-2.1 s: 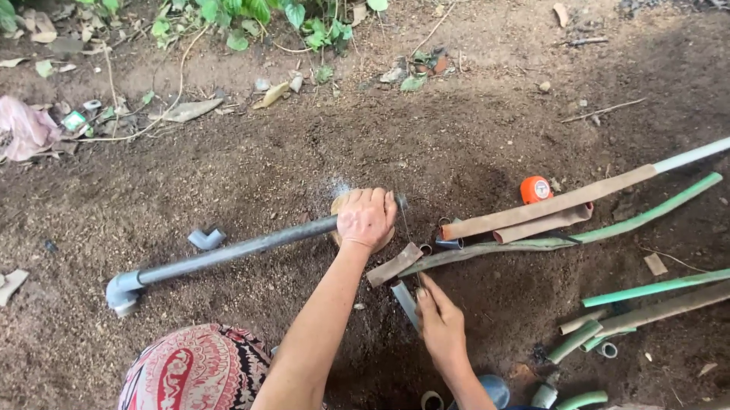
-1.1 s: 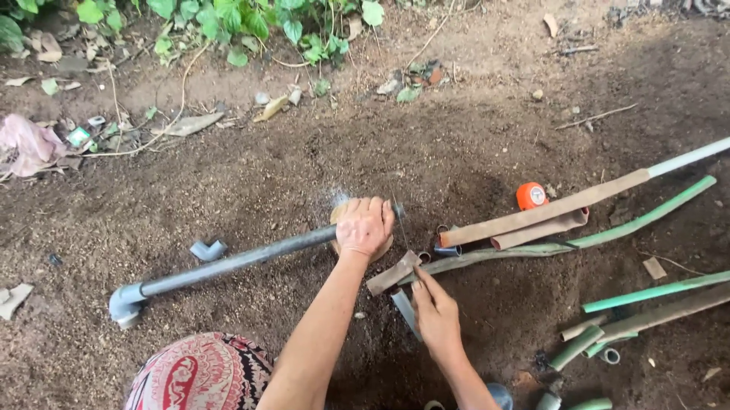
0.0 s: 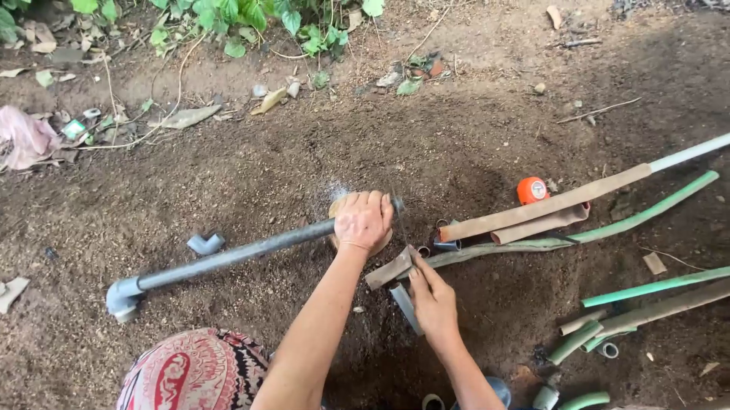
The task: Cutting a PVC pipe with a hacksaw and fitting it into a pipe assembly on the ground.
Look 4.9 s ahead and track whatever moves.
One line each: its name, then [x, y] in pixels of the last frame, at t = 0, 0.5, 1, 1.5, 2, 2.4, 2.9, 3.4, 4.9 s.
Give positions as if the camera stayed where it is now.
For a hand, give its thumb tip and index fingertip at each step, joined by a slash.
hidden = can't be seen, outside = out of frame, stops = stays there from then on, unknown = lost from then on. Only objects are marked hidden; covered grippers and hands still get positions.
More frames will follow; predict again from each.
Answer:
thin hacksaw blade: [401, 225] [403, 226] [408, 245] [409, 247] [402, 225] [402, 225] [402, 227] [409, 245] [407, 243]

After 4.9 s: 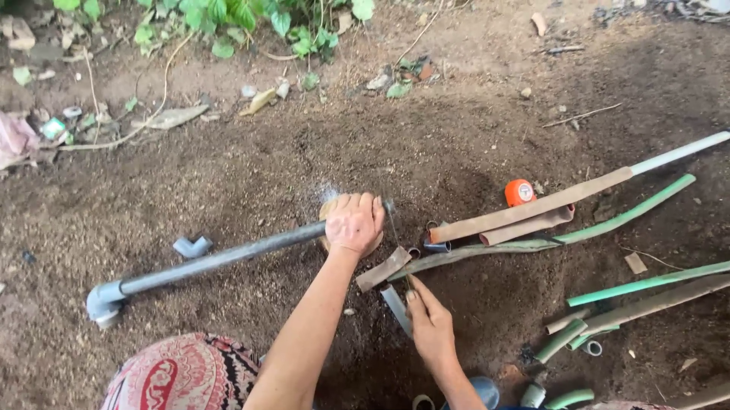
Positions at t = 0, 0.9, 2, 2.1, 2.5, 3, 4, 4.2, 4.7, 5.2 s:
thin hacksaw blade: [399, 247] [399, 247] [401, 249] [400, 247] [400, 244] [396, 229] [400, 244] [396, 237] [401, 250] [399, 240]

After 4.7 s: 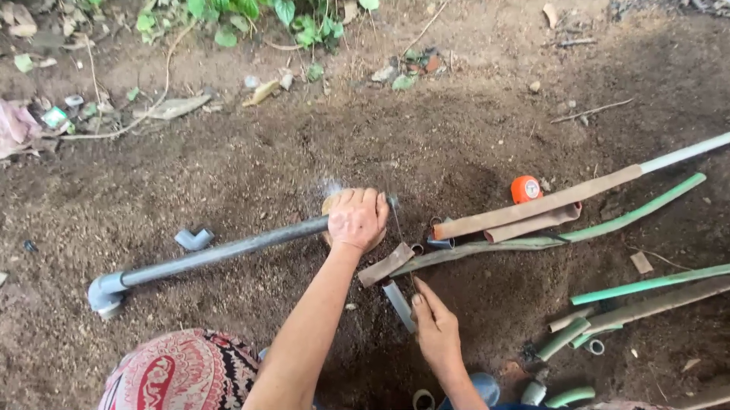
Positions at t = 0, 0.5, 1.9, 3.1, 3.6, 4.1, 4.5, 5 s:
thin hacksaw blade: [404, 248] [402, 238] [402, 237] [400, 237] [404, 245] [399, 233] [399, 231] [396, 222]
right hand: [415, 299]/[414, 279] [414, 294]/[415, 274] [412, 286]/[412, 269] [410, 286]/[410, 268] [412, 293]/[410, 275] [410, 286]/[408, 269] [411, 282]/[411, 264] [408, 276]/[406, 256]

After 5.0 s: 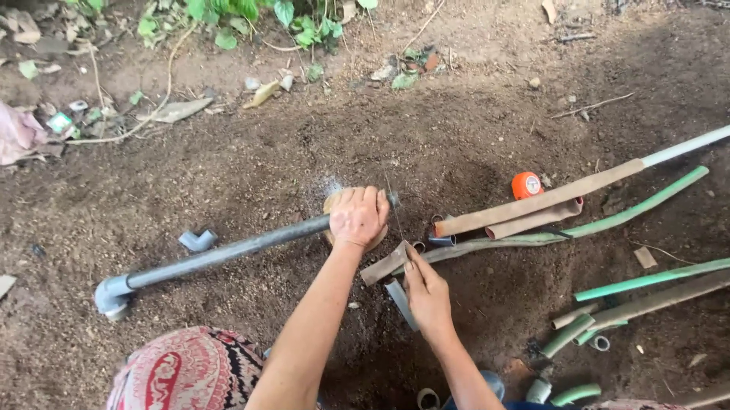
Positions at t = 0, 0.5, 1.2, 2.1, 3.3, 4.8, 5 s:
thin hacksaw blade: [397, 219] [403, 239] [399, 224] [403, 239] [404, 240] [400, 232] [399, 228]
right hand: [409, 271]/[408, 251] [413, 285]/[412, 268] [411, 275]/[410, 257] [413, 288]/[414, 270] [412, 285]/[413, 267] [411, 284]/[411, 265] [411, 280]/[412, 261]

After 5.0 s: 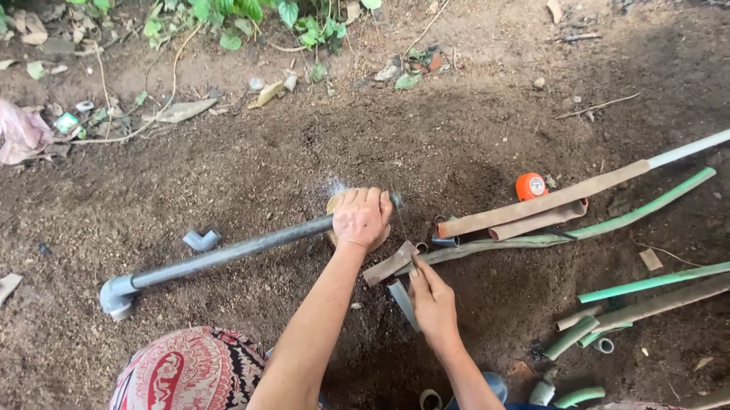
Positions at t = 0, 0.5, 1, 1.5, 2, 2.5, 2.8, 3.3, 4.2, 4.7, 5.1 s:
thin hacksaw blade: [403, 227] [403, 224] [409, 241] [407, 231] [405, 221] [403, 224] [402, 215] [403, 225] [408, 242] [407, 232] [406, 228]

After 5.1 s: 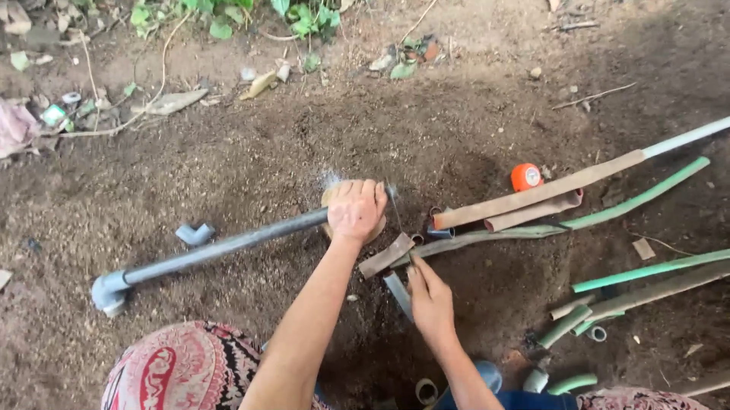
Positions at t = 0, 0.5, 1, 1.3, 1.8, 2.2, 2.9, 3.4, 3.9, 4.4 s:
thin hacksaw blade: [400, 224] [395, 211] [396, 214] [396, 214] [399, 224] [396, 215] [397, 215] [395, 216] [400, 233] [402, 238]
right hand: [412, 277]/[414, 259] [409, 259]/[405, 243] [408, 268]/[407, 249] [409, 265]/[409, 247] [409, 275]/[409, 258] [411, 266]/[405, 252] [409, 264]/[408, 247] [406, 267]/[405, 250] [409, 279]/[408, 262] [412, 288]/[413, 271]

